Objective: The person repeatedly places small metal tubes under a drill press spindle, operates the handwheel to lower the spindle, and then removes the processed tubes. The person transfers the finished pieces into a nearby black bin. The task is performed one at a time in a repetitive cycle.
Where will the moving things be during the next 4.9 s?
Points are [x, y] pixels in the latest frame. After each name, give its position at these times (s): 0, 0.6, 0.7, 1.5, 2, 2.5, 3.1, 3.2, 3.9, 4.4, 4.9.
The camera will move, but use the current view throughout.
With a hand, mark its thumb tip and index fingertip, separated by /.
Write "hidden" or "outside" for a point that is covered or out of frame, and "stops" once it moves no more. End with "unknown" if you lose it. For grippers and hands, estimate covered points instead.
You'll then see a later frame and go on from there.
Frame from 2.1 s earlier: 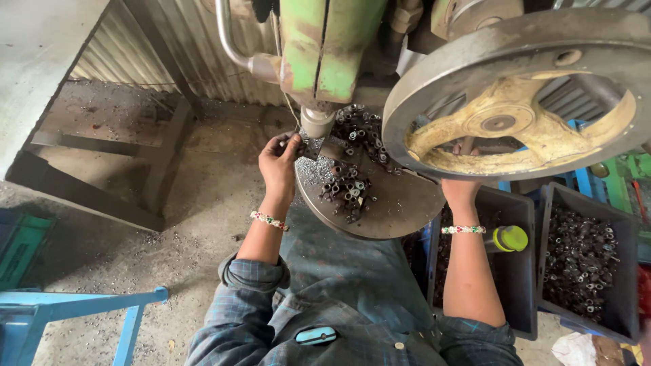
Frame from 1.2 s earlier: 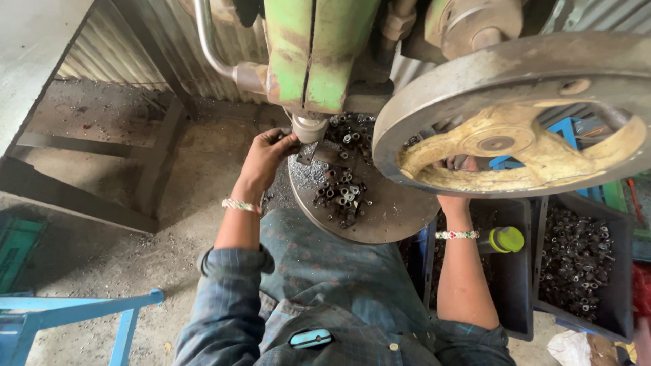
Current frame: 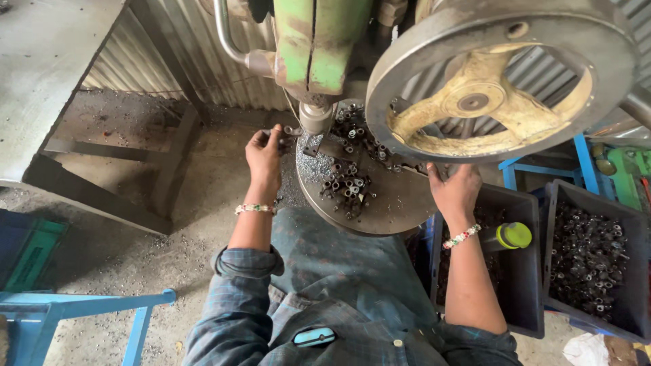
steel feed lever with knob: [465, 134] [464, 140] [459, 146] [460, 145] [461, 123] [450, 91] [456, 119] [458, 121] [460, 139] stops
few small metal tube pieces: [284, 133] [295, 138] [295, 137] [267, 124] [335, 171] hidden hidden hidden hidden hidden hidden
few small metal tube pieces: hidden hidden hidden hidden hidden hidden [306, 150] [281, 140] [289, 136] [293, 140] [280, 136]
left hand: [277, 128]/[279, 134] [294, 126]/[294, 134] [296, 128]/[296, 136] [248, 116]/[254, 122] [341, 185]/[335, 169] [396, 177]/[394, 172] [318, 159]/[311, 156] [284, 148]/[281, 140] [290, 139]/[294, 131] [292, 136]/[294, 131] [271, 129]/[274, 134]
right hand: [429, 166]/[453, 160] [427, 173]/[441, 165] [428, 161]/[450, 147] [437, 149]/[449, 137] [426, 149]/[439, 144] [421, 150]/[439, 141] [427, 152]/[436, 155] [429, 151]/[437, 151] [429, 152]/[461, 133] [425, 118]/[453, 100] [425, 157]/[459, 140]

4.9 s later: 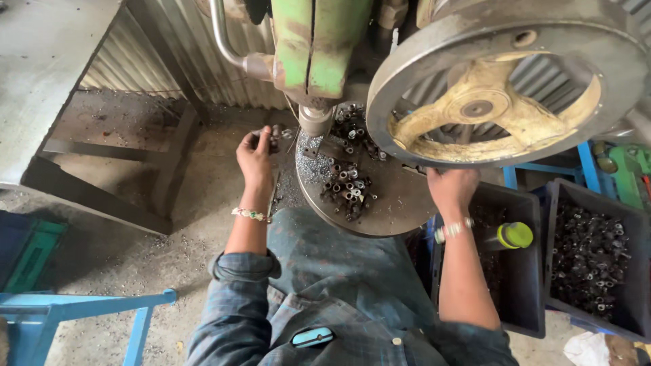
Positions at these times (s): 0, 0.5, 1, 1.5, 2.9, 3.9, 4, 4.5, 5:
bent metal switch lever: [221, 37] [221, 37] [221, 37] [221, 37] [215, 47] [193, 76] [182, 72] stops
steel feed lever with knob: [465, 135] [467, 132] [465, 134] [463, 136] [467, 112] [473, 120] stops
few small metal tube pieces: [281, 134] [291, 132] [296, 141] [267, 138] hidden hidden hidden hidden hidden
handful of dark metal tubes: [336, 186] [336, 186] [336, 186] [336, 186] [336, 186] [336, 186] [336, 186] [331, 172] [329, 176]
left hand: [272, 127]/[276, 132] [287, 125]/[281, 134] [298, 128]/[300, 137] [255, 133]/[261, 139] [111, 10]/[145, 18] [133, 128]/[146, 90] [204, 155]/[198, 128] [336, 172]/[324, 159] [333, 168]/[326, 163]
right hand: [428, 155]/[462, 138] [427, 165]/[447, 160] [427, 112]/[456, 94] [429, 153]/[461, 140] [427, 158]/[463, 140] [422, 166]/[466, 154] [387, 196]/[423, 173] [335, 202]/[340, 161] [332, 202]/[336, 163]

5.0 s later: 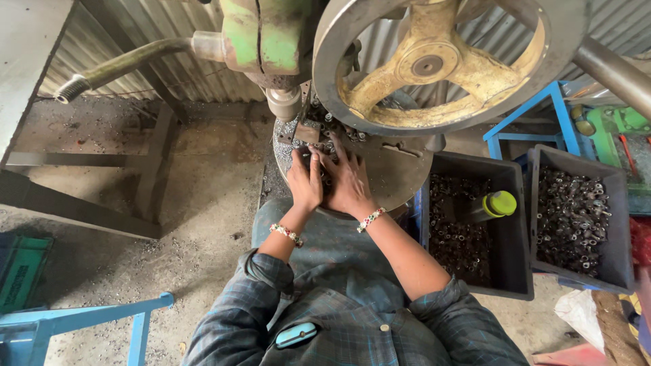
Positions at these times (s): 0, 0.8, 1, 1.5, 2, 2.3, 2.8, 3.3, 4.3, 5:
handful of dark metal tubes: [328, 173] [332, 175] [332, 175] [339, 179] [341, 178] [340, 173] [349, 150] [330, 153] hidden hidden
handful of dark metal tubes: [310, 163] [315, 162] [316, 163] [317, 165] [318, 166] [319, 166] [320, 160] [325, 159] [334, 157] [354, 185]
left hand: [314, 154]/[306, 150] [312, 156]/[311, 147] [311, 157]/[311, 150] [310, 157]/[311, 150] [310, 157]/[310, 150] [312, 157]/[312, 150] [315, 157]/[313, 148] [364, 187]/[358, 150] [350, 168]/[344, 149] [359, 186]/[352, 167]
right hand: [316, 188]/[316, 148] [328, 194]/[331, 164] [328, 198]/[330, 166] [329, 199]/[332, 173] [332, 196]/[334, 173] [334, 194]/[331, 170] [336, 158]/[344, 136] [323, 158]/[324, 136] [505, 206]/[516, 193] [381, 187]/[363, 171]

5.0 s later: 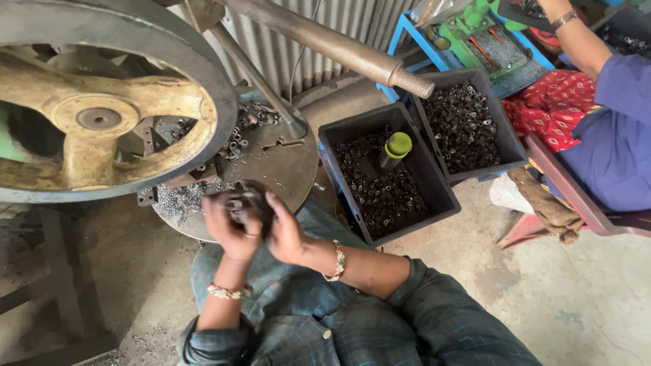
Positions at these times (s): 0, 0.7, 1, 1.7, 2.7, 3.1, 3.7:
handful of dark metal tubes: [246, 206] [414, 165] hidden hidden hidden hidden hidden
pile of metal tube pieces: [229, 134] [229, 134] [229, 134] [229, 134] [229, 134] [228, 152] [208, 156]
left hand: [251, 205]/[234, 191] [305, 212]/[286, 182] [237, 204]/[213, 192] [248, 203]/[226, 205] [260, 204]/[233, 192] [257, 199]/[219, 189] [258, 198]/[212, 187]
right hand: [270, 196]/[247, 189] [435, 151]/[425, 147] [473, 111]/[512, 106] [297, 223]/[297, 201] [307, 210]/[306, 193] [238, 126]/[243, 96] [229, 135]/[228, 119]

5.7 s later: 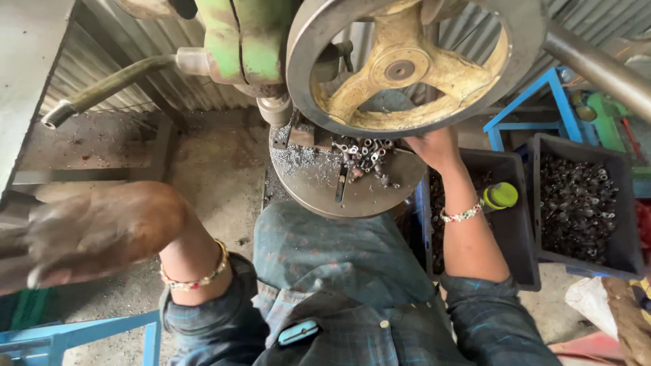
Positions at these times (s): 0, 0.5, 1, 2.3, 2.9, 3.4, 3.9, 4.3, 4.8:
bent metal switch lever: [114, 83] [114, 83] hidden [153, 34] stops
steel feed lever with knob: [431, 95] [433, 84] [430, 85] [433, 97] hidden hidden [431, 101] [434, 111] [434, 111]
right hand: [402, 127]/[408, 110] [397, 125]/[408, 106] [398, 123]/[416, 106] [397, 132]/[414, 115] [394, 104]/[429, 73] [394, 80]/[419, 58] [402, 138]/[423, 128] [400, 140]/[426, 119] [395, 75]/[431, 48]

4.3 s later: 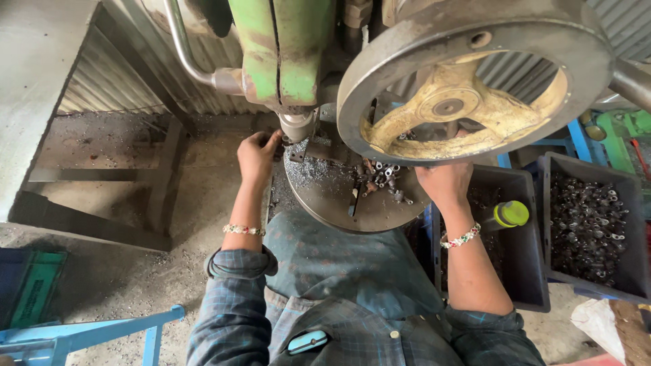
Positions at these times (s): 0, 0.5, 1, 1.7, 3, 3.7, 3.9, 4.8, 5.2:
steel feed lever with knob: [451, 130] [451, 130] [451, 129] [442, 103] [453, 124] [453, 121] [453, 120] hidden hidden
few small metal tube pieces: [283, 140] [283, 144] [242, 148] hidden hidden hidden hidden hidden hidden
left hand: [278, 133]/[273, 143] [283, 132]/[288, 135] [240, 149]/[247, 155] [362, 187]/[359, 181] [279, 137]/[281, 130] [279, 136]/[281, 132] [266, 133]/[268, 137] [283, 132]/[286, 137] [264, 129]/[267, 135]
right hand: [413, 155]/[440, 136] [410, 92]/[447, 67] [415, 146]/[436, 131] [417, 148]/[445, 133] [420, 149]/[437, 137] [414, 101]/[456, 73] [417, 154]/[441, 139] [409, 93]/[445, 69] [412, 119]/[444, 95]

